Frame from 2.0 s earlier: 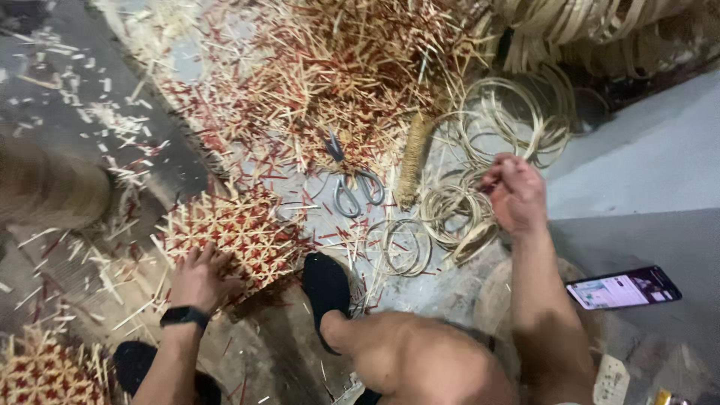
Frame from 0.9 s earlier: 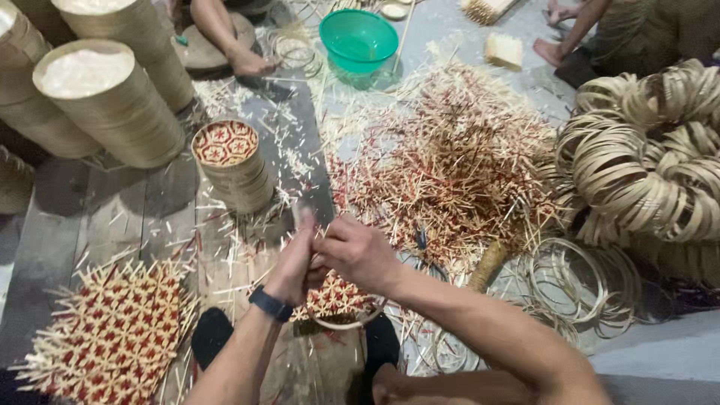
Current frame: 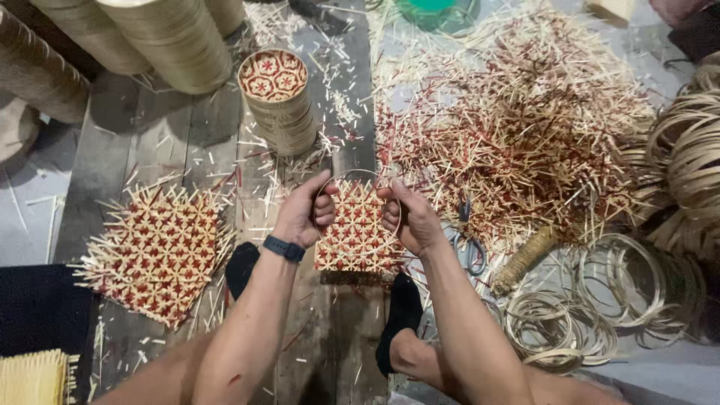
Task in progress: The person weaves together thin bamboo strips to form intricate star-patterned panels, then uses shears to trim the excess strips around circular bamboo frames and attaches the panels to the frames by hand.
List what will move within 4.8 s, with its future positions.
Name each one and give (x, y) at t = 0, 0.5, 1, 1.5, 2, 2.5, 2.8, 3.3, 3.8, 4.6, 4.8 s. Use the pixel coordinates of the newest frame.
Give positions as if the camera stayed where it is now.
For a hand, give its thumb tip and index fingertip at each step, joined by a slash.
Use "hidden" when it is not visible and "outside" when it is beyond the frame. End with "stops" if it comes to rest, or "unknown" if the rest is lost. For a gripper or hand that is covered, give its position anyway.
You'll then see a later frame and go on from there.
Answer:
red and cream star-patterned woven panel: (358, 225) (358, 225) (358, 225) (358, 225) (358, 225) (358, 225) (358, 225) (372, 227) (365, 233) (352, 242) (348, 243)
thin bamboo ring: (359, 209) (354, 201) (352, 232) (349, 232) (350, 235) (352, 236) (354, 237) (367, 243) (362, 243) (353, 244) (348, 244)
left hand: (325, 173)/(327, 190) (313, 178)/(319, 188) (321, 230)/(318, 226) (320, 229)/(316, 223) (323, 233)/(319, 227) (324, 232)/(320, 228) (325, 233)/(320, 228) (362, 209)/(363, 205) (360, 211)/(353, 213) (331, 225)/(324, 221) (327, 229)/(325, 228)
right hand: (400, 183)/(384, 197) (383, 202)/(383, 195) (378, 227)/(381, 221) (375, 226)/(379, 222) (378, 228)/(382, 225) (378, 231)/(382, 227) (377, 231)/(382, 228) (354, 261)/(357, 278) (381, 221)/(387, 225) (340, 208)/(349, 213) (335, 206)/(347, 213)

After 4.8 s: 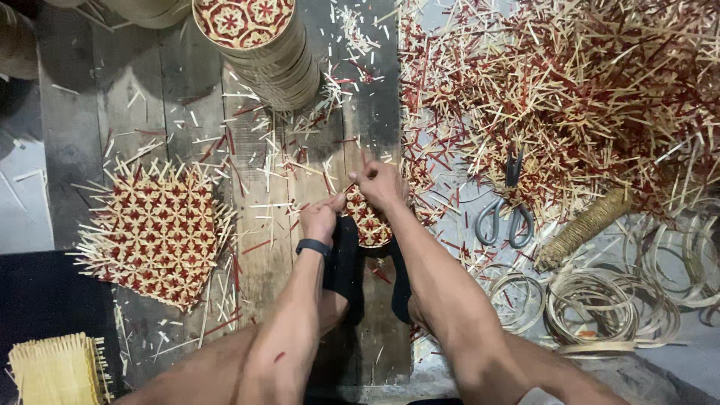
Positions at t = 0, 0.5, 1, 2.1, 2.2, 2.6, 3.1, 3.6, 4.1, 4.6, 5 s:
red and cream star-patterned woven panel: (367, 215) (375, 204) (400, 202) (388, 215) (386, 215) (387, 214) (387, 217) (381, 211) (377, 208) (384, 207) (387, 207)
metal shears: (507, 209) (507, 209) (507, 209) (474, 247) (464, 232) (433, 207) (444, 210) stops
round wooden mold block: hidden hidden (388, 199) (372, 205) (374, 203) (378, 206) (384, 207) (390, 211) (384, 210) stops
left hand: (342, 197)/(340, 194) (349, 196)/(346, 194) (376, 229)/(387, 219) (378, 225)/(383, 192) (387, 222)/(372, 190) (387, 228)/(386, 192) (388, 229)/(401, 205) (401, 231)/(379, 196) (396, 223)/(385, 192) (400, 230)/(386, 190) (398, 232)/(399, 198)
right hand: (349, 175)/(364, 181) (424, 138)/(425, 148) (505, 231)/(517, 229) (462, 261)/(475, 259) (453, 248)/(467, 240) (444, 223)/(458, 211) (457, 213)/(466, 207) (454, 223)/(468, 212) (445, 224)/(462, 219) (448, 225)/(463, 209) (449, 223)/(459, 205)

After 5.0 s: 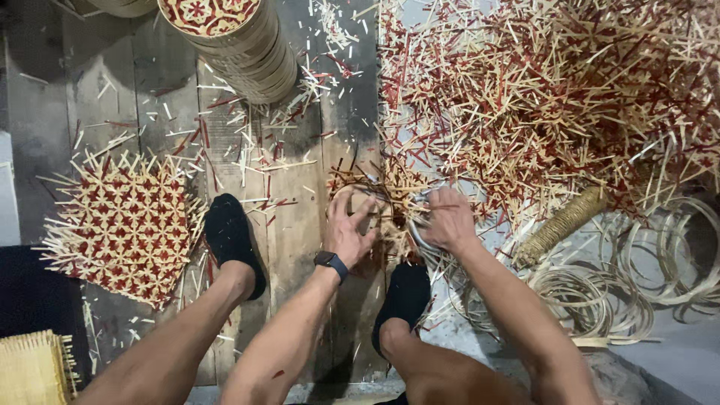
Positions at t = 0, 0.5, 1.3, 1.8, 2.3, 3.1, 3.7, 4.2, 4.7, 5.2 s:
red and cream star-patterned woven panel: (362, 207) (356, 213) (362, 214) (364, 215) (366, 226) (364, 222) (366, 213) hidden hidden hidden
thin bamboo ring: hidden (356, 213) (361, 214) (363, 214) (365, 225) (364, 221) (366, 212) (375, 218) (377, 206) (377, 205)
metal shears: (414, 214) (408, 209) (402, 201) (476, 191) (486, 194) stops
round wooden mold block: (356, 211) (360, 212) (360, 211) (362, 210) (364, 224) (364, 219) (367, 210) (379, 214) (380, 204) (380, 202)
left hand: (374, 232)/(374, 198) (370, 226)/(363, 191) (369, 231)/(376, 200) (349, 181)/(344, 173) (367, 190)/(362, 187) (337, 211)/(331, 211) (345, 228)/(347, 222) (367, 199)/(368, 187) (367, 187)/(364, 177) (362, 180)/(362, 180)
right hand: (427, 222)/(437, 204) (436, 218)/(438, 208) (441, 207)/(448, 216) (470, 212)/(501, 195) (384, 211)/(389, 210) (391, 227)/(389, 231) (385, 236)/(389, 235) (364, 225)/(390, 210) (363, 219)/(395, 202) (367, 221)/(393, 203)

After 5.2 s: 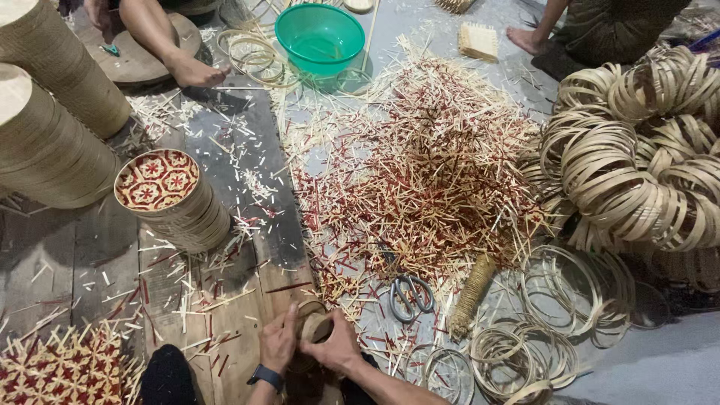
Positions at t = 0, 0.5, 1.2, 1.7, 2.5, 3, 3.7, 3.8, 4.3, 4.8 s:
red and cream star-patterned woven panel: hidden (306, 352) (277, 342) (189, 194) (138, 181) (144, 186) stops
thin bamboo ring: (311, 326) (306, 352) (278, 342) (189, 194) (139, 181) (145, 186) stops
round wooden mold block: (314, 324) (332, 335) (378, 326) (373, 326) (368, 324) (291, 329) (276, 346) stops
red and cream star-patterned woven panel: (65, 371) (65, 371) (65, 371) (65, 371) (65, 371) (65, 371) outside outside outside (102, 328)
left hand: (294, 308)/(295, 310) (291, 319)/(296, 325) (315, 340)/(302, 321) (195, 239)/(201, 234) (150, 214)/(152, 197) (280, 330)/(279, 321) (97, 404)/(95, 396) (52, 396)/(56, 397) (176, 382)/(189, 351) outside/(196, 378)
right hand: (303, 343)/(325, 321) (320, 354)/(335, 328) (377, 346)/(403, 316) (372, 341)/(398, 310) (369, 332)/(398, 310) (325, 319)/(325, 323) (319, 344)/(322, 359) (322, 344)/(325, 360) (355, 314)/(336, 333) (355, 316)/(330, 337)

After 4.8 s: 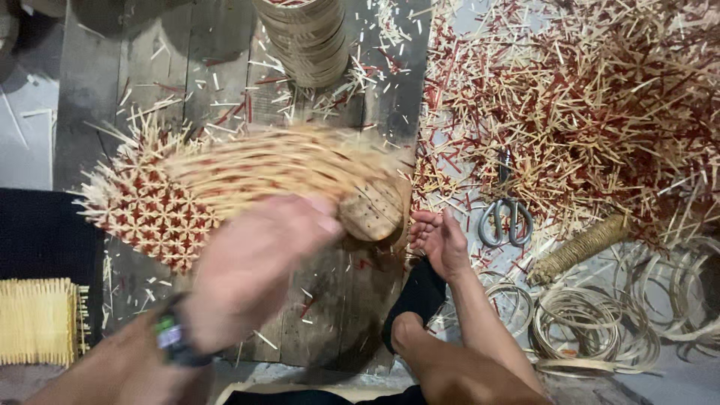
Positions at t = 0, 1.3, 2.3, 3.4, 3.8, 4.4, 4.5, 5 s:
red and cream star-patterned woven panel: (281, 169) (375, 202) (379, 192) stops
thin bamboo ring: hidden hidden hidden (469, 184) (413, 266) (389, 188) (383, 160) (374, 208)
left hand: (295, 248)/(319, 231) (343, 207)/(338, 190) (351, 231)/(373, 199) (425, 192)/(446, 193) (385, 150)/(406, 199) (348, 139)/(368, 160) (317, 126)/(343, 137) (359, 150)/(343, 165)
right hand: (453, 208)/(415, 215) (401, 220)/(407, 210) (541, 275)/(554, 275) (487, 251)/(507, 217) (403, 224)/(399, 218) (419, 158)/(420, 150) (461, 146)/(423, 154) (416, 166)/(425, 199)

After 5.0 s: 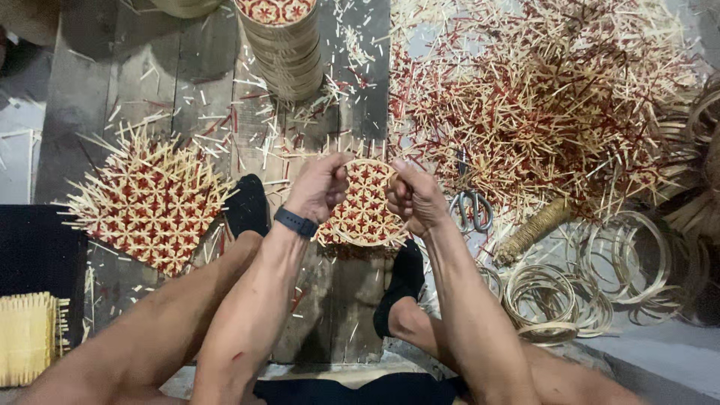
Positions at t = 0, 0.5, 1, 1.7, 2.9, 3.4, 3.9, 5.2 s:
thin bamboo ring: (366, 202) (357, 195) (351, 207) (351, 205) (358, 219) (360, 213) (357, 214) (354, 210)
left hand: (349, 155)/(336, 169) (322, 166)/(320, 171) (321, 201)/(317, 195) (321, 201)/(314, 195) (362, 180)/(362, 171) (363, 173)/(357, 176) (361, 176)/(348, 180) (332, 194)/(324, 192)
right hand: (398, 163)/(408, 190) (386, 194)/(391, 189) (381, 203)/(385, 200) (380, 202)/(385, 199) (351, 230)/(351, 247) (364, 222)/(370, 242) (382, 194)/(386, 198) (370, 157)/(372, 161)

